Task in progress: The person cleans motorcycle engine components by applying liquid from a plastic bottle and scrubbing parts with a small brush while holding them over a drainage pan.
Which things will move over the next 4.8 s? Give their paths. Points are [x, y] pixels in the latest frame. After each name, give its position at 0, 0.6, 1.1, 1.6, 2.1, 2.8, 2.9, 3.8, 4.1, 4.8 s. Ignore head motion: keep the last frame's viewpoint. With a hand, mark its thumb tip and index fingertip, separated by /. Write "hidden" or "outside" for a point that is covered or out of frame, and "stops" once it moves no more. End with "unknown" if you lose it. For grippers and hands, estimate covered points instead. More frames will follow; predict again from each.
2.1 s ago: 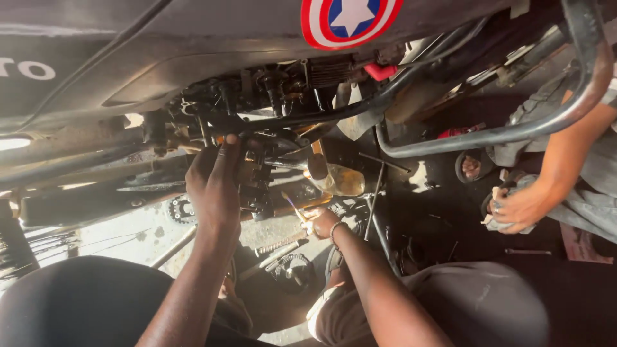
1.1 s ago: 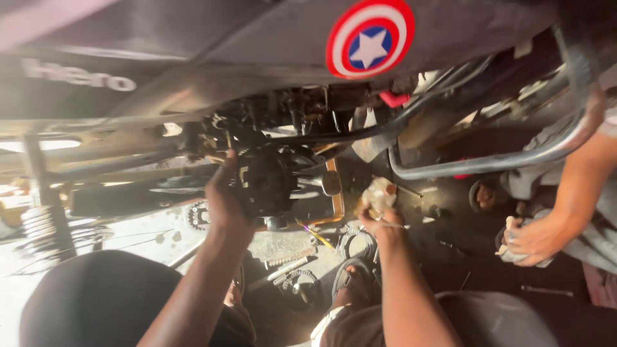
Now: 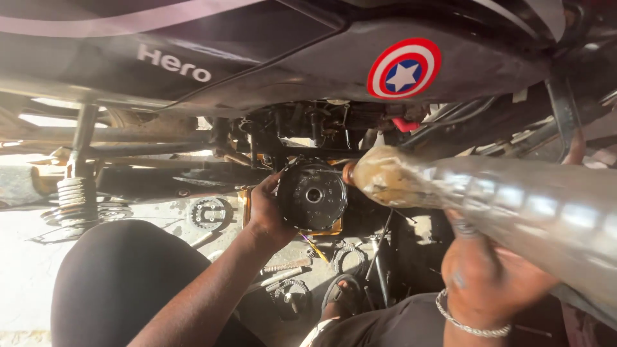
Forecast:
clear plastic bottle with orange cap: [492, 198] [497, 210] [507, 217] [497, 225] [493, 222] [501, 223] [501, 218] [512, 225] [510, 228] [499, 227]
round black toothed clutch basket: [312, 196] [318, 196] [307, 187] [305, 187] [301, 185] [297, 181] [296, 181] [284, 177] [284, 178] [275, 189]
left hand: [282, 171]/[304, 168] [285, 165]/[305, 164] [274, 165]/[278, 163] [275, 166]/[283, 163] [275, 165]/[287, 169] [279, 163]/[285, 167] [279, 162]/[284, 166] [268, 160]/[273, 159] [269, 159]/[272, 159] [256, 159]/[267, 168]
right hand: [460, 214]/[540, 188] [501, 218]/[544, 205] [509, 231]/[550, 211] [504, 231]/[564, 202] [499, 239]/[544, 214] [487, 233]/[579, 212] [487, 229]/[576, 210] [499, 234]/[599, 215] [500, 230]/[594, 215] [502, 228]/[583, 218]

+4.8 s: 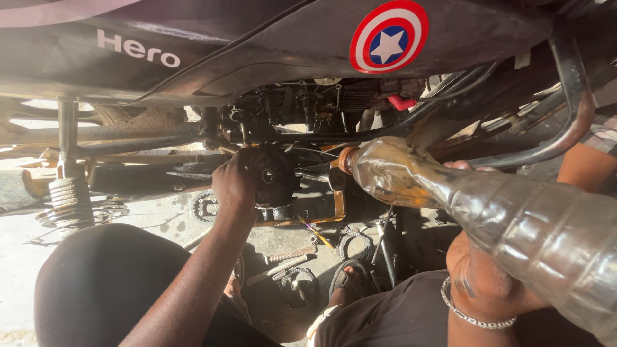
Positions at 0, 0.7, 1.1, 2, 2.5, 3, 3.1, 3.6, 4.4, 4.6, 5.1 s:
clear plastic bottle with orange cap: [482, 202] [512, 213] [557, 218] outside outside outside outside outside outside outside [612, 246]
round black toothed clutch basket: [266, 176] [286, 163] [298, 155] [282, 137] [294, 143] [293, 146] [295, 146] [302, 150] [306, 162] [306, 160] [303, 164]
left hand: [244, 147]/[256, 156] [246, 141]/[280, 132] [260, 139]/[292, 127] [273, 141]/[279, 119] [287, 162]/[297, 118] [262, 140]/[294, 112] [260, 138]/[295, 112] [262, 133]/[305, 113] [276, 136]/[311, 132] [272, 135]/[310, 133] [266, 135]/[309, 135]
right hand: [497, 203]/[585, 187] [511, 202]/[565, 217] [569, 246]/outside [595, 264]/outside [552, 245]/outside [543, 245]/outside [552, 253]/outside [566, 241]/outside [578, 246]/outside [577, 250]/outside [568, 254]/outside

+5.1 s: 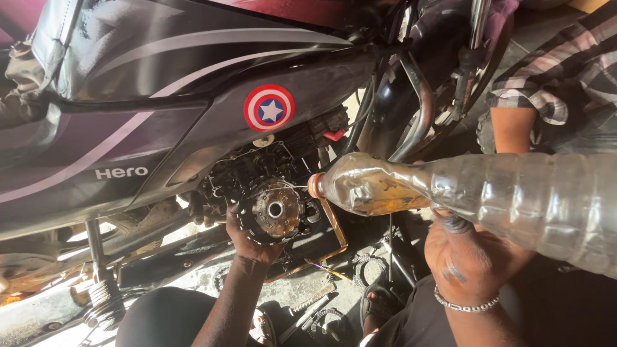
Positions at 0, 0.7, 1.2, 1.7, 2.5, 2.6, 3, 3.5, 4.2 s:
clear plastic bottle with orange cap: [468, 191] [465, 193] [468, 194] [455, 195] [453, 196] [450, 196] [431, 173] [410, 150] [365, 194]
round black toothed clutch basket: [273, 211] [277, 209] [272, 204] [263, 197] [258, 199] [250, 195] [264, 204] [280, 224] [306, 242]
left hand: [234, 200]/[270, 186] [236, 202]/[269, 183] [230, 203]/[261, 177] [245, 220]/[263, 175] [245, 231]/[256, 173] [234, 221]/[248, 174] [221, 201]/[256, 185] [247, 214]/[278, 203] [264, 212]/[304, 210]
right hand: [445, 208]/[514, 173] [450, 208]/[512, 178] [458, 210]/[539, 177] [421, 207]/[473, 177] [406, 216]/[441, 190] [409, 218]/[446, 187] [421, 193]/[449, 166] [408, 163]/[430, 129] [374, 197]/[383, 177]

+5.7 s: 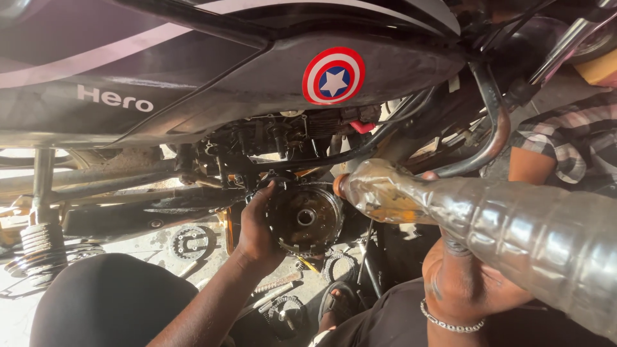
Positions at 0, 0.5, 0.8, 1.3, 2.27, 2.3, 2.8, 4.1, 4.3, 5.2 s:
clear plastic bottle with orange cap: [477, 217] [477, 218] [478, 213] [480, 216] [486, 220] [487, 220] [491, 219] [493, 232] [479, 229] [467, 246]
round black toothed clutch basket: [305, 218] [303, 219] [300, 215] [294, 215] [287, 205] [287, 206] [284, 198] [290, 177] [294, 178] [297, 179]
left hand: [269, 184]/[297, 185] [268, 185]/[292, 186] [267, 184]/[288, 185] [277, 187]/[278, 178] [288, 195]/[280, 181] [288, 194]/[279, 179] [288, 203]/[277, 175] [263, 189]/[273, 152] [260, 187]/[281, 153] [264, 205]/[282, 147]
right hand: [456, 231]/[556, 212] [458, 224]/[565, 214] [459, 226]/[568, 213] [461, 221]/[556, 213] [456, 220]/[544, 208] [456, 220]/[545, 208] [458, 223]/[554, 208] [433, 239]/[519, 216] [490, 258]/[504, 215] [473, 252]/[458, 216]

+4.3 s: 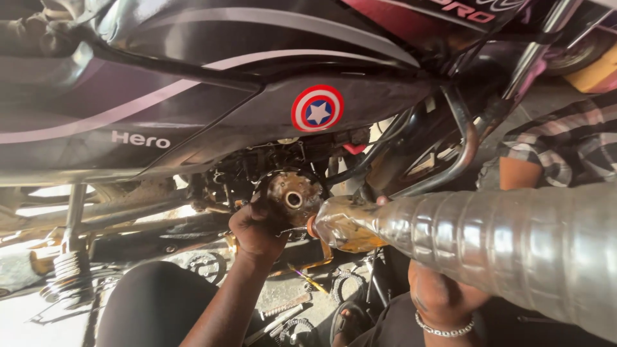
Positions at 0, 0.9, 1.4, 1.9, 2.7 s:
clear plastic bottle with orange cap: [453, 234] [451, 252] [452, 252] [454, 252] [459, 253]
round black toothed clutch basket: [290, 200] [292, 200] [288, 196] [291, 199] [273, 196]
left hand: [259, 210]/[277, 177] [262, 225]/[277, 171] [282, 212]/[280, 175] [277, 220]/[273, 176] [258, 211]/[256, 177]
right hand: [465, 261]/[474, 221] [457, 258]/[440, 225] [453, 268]/[433, 227] [457, 279]/[434, 236] [453, 270]/[448, 239]

